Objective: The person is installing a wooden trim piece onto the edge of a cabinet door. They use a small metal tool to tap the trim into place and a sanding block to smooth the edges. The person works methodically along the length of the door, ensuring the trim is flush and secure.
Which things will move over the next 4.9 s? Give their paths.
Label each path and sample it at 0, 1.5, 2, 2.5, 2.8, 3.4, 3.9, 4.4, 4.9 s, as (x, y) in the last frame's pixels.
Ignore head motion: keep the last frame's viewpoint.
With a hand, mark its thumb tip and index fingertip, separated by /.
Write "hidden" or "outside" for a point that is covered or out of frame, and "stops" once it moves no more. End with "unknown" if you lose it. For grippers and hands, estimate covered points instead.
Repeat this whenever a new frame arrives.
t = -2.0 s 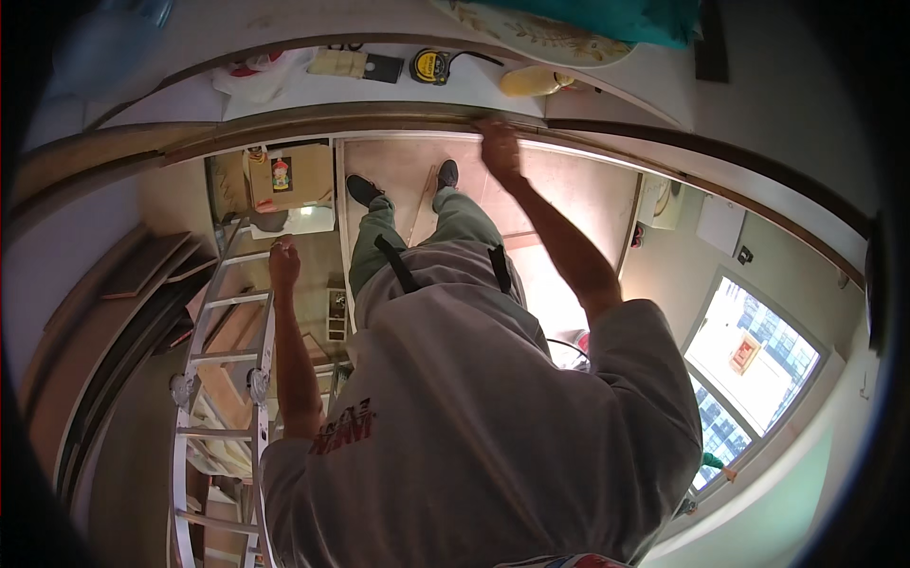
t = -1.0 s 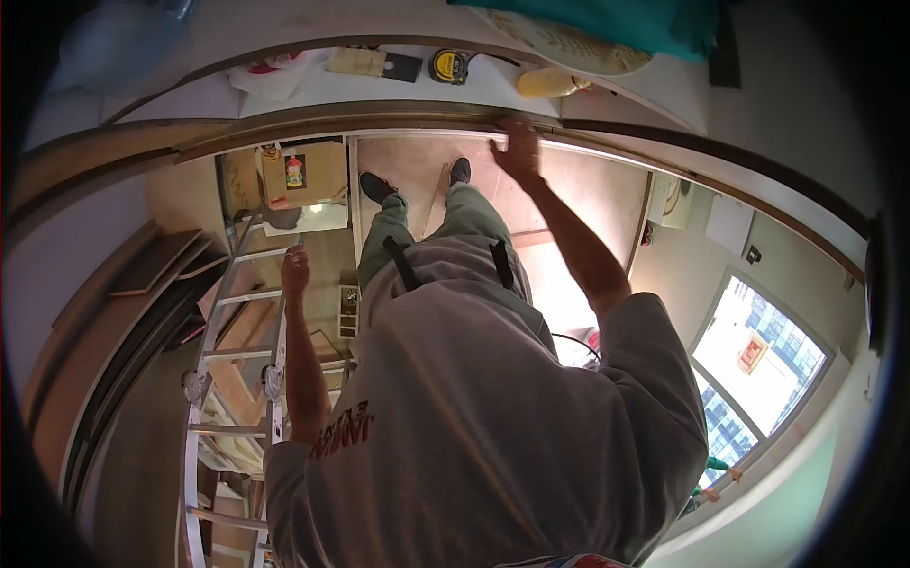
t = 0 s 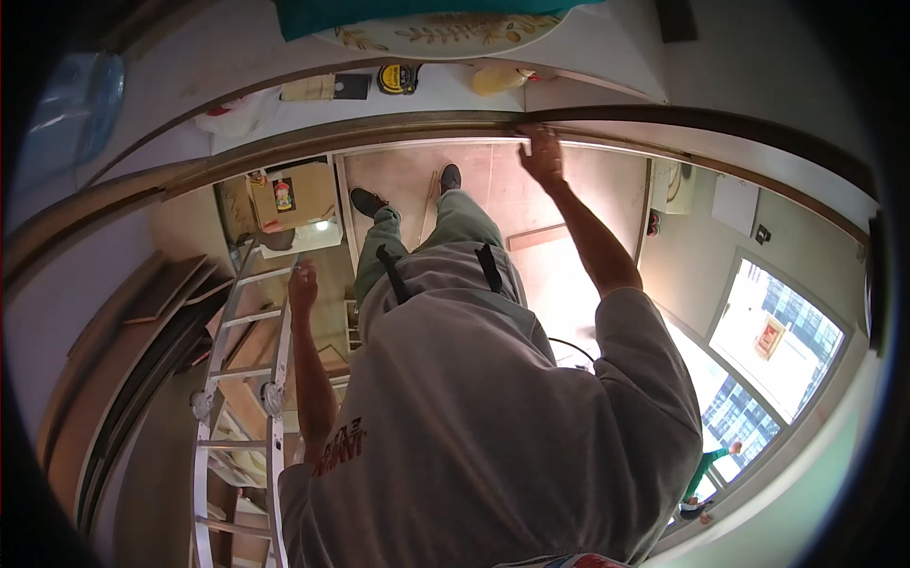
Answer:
dark gray sanding block: (529, 129) (576, 167) (554, 168) (552, 162) (517, 146) (421, 120) (375, 130) (330, 138) (250, 155)
left hand: (310, 268)/(310, 262) (459, 134)/(462, 126) (456, 131)/(460, 128) (465, 130)/(466, 125) (425, 139)/(425, 125) (365, 151)/(361, 133) (309, 263)/(304, 255) (315, 295)/(310, 287) (309, 286)/(305, 278)
right hand: (520, 144)/(519, 126) (578, 169)/(578, 156) (555, 169)/(555, 156) (555, 162)/(553, 148) (518, 149)/(515, 132) (428, 127)/(417, 112) (383, 140)/(373, 130) (334, 141)/(322, 135) (267, 155)/(253, 152)

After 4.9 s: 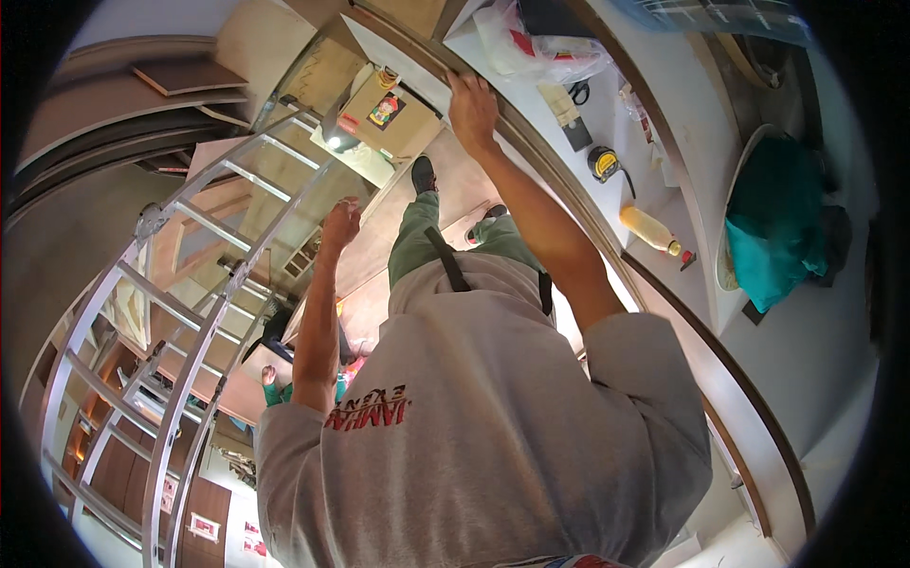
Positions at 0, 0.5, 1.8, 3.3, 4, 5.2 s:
dark gray sanding block: (455, 78) (440, 68) (369, 195) (279, 263) (376, 217) (517, 141)
left hand: (355, 211)/(356, 201) (353, 225)/(352, 219) (352, 199)/(348, 193) (266, 266)/(262, 262) (360, 219)/(354, 216) (382, 182)/(379, 174)
right hand: (467, 95)/(459, 80) (447, 80)/(438, 66) (444, 105)/(445, 81) (354, 28)/(347, 15) (346, 62)/(337, 47) (521, 153)/(514, 136)

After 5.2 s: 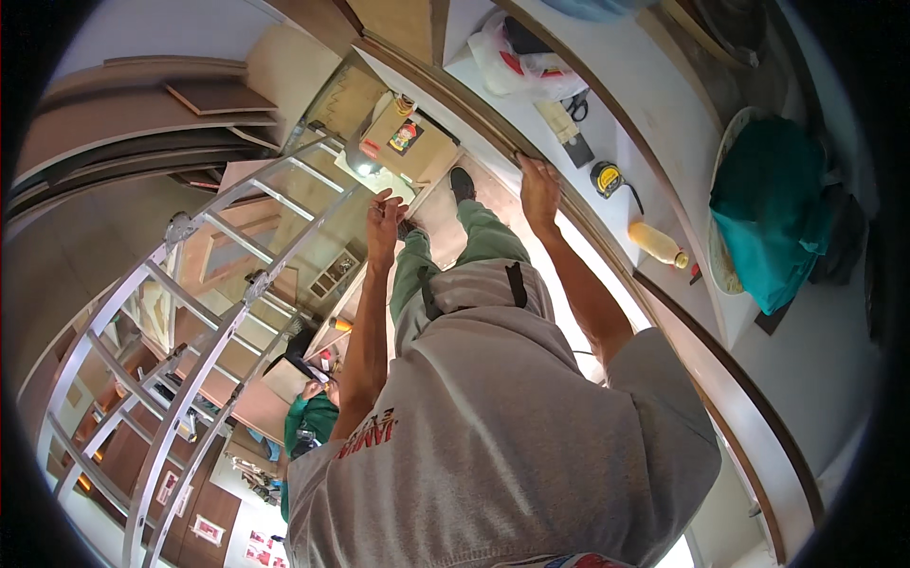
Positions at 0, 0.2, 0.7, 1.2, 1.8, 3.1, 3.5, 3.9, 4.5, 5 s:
dark gray sanding block: (522, 159) (486, 129) (515, 158) (517, 146) (525, 140) (409, 63) (381, 50) (361, 43) (385, 44) (369, 38)
left hand: (393, 200)/(391, 193) (393, 203)/(390, 196) (370, 209)/(367, 199) (460, 137)/(438, 126) (498, 127)/(475, 115) (417, 56)/(383, 65) (392, 45)/(362, 55) (374, 39)/(345, 50) (396, 44)/(363, 52) (385, 40)/(351, 49)
right hand: (527, 171)/(519, 154) (500, 146)/(492, 130) (517, 175)/(510, 155) (523, 149)/(528, 131) (533, 141)/(536, 124) (543, 123)/(538, 114) stops

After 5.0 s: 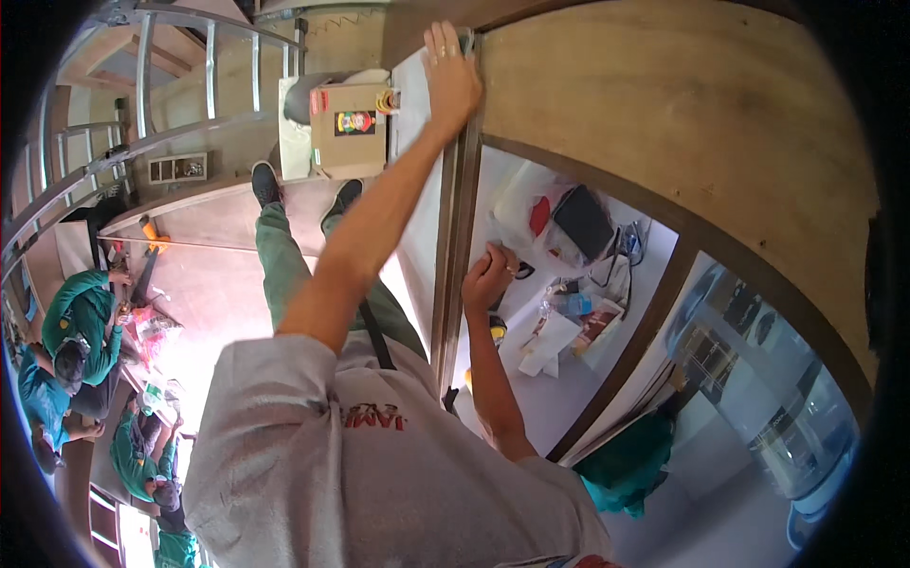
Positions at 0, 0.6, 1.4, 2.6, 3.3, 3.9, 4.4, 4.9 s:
dark gray sanding block: (466, 43) (457, 26) (457, 35) (452, 56) (451, 37) (443, 178) (451, 148) (447, 166)
left hand: (472, 60)/(442, 31) (469, 48)/(440, 21) (466, 60)/(440, 31) (463, 69)/(436, 43) (464, 50)/(434, 24) (452, 188)/(428, 160) (460, 162)/(438, 133) (454, 178)/(436, 148)

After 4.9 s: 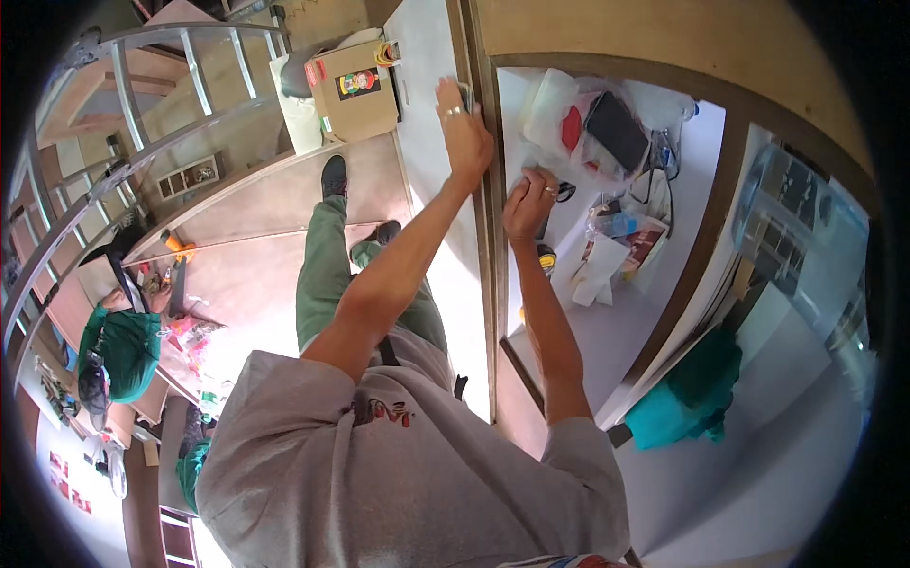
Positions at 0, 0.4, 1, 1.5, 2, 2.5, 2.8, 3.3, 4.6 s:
dark gray sanding block: (465, 98) (400, 189) (477, 242) (484, 238) (482, 199) (472, 164) (479, 169) (412, 230) (426, 283)
left hand: (474, 108)/(450, 82) (411, 195)/(392, 172) (483, 248)/(469, 225) (490, 242)/(472, 223) (488, 205)/(465, 183) (482, 173)/(457, 149) (490, 173)/(463, 150) (420, 233)/(403, 212) (422, 292)/(433, 261)
right hand: (525, 182)/(527, 169) (508, 184)/(517, 172) (514, 235)/(511, 224) (503, 301)/(502, 290) (509, 309)/(506, 299) (508, 309)/(506, 299) (496, 315)/(494, 307) (475, 271)/(485, 263) (437, 298)/(445, 274)

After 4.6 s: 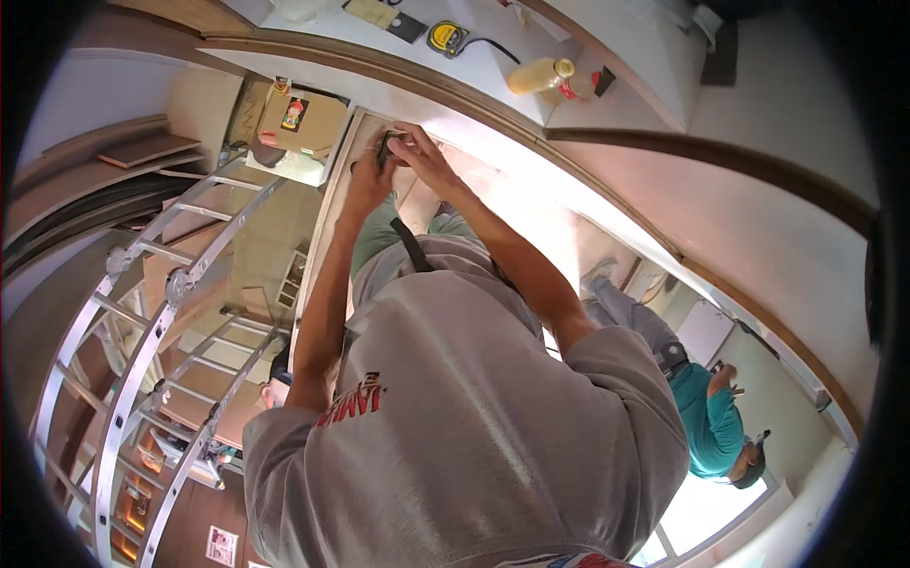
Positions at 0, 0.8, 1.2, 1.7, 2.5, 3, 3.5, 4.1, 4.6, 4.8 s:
dark gray sanding block: (384, 148) (338, 109) (387, 117) (399, 143) (416, 130) (466, 170) (471, 116) (529, 150) (509, 136) (519, 146)
left hand: (394, 158)/(378, 131) (344, 123)/(342, 92) (390, 136)/(396, 100) (396, 159)/(418, 112) (401, 136)/(423, 107) (448, 27)/(461, 23) (416, 20)/(425, 13) (414, 24)/(424, 18) stops
right hand: (393, 146)/(393, 128) (514, 126)/(519, 124) (452, 139)/(456, 132) (422, 142)/(412, 123) (398, 123)/(402, 112) (470, 159)/(477, 171) (472, 101)/(478, 133) (529, 137)/(533, 165) (504, 121)/(508, 149) (524, 135)/(526, 162)

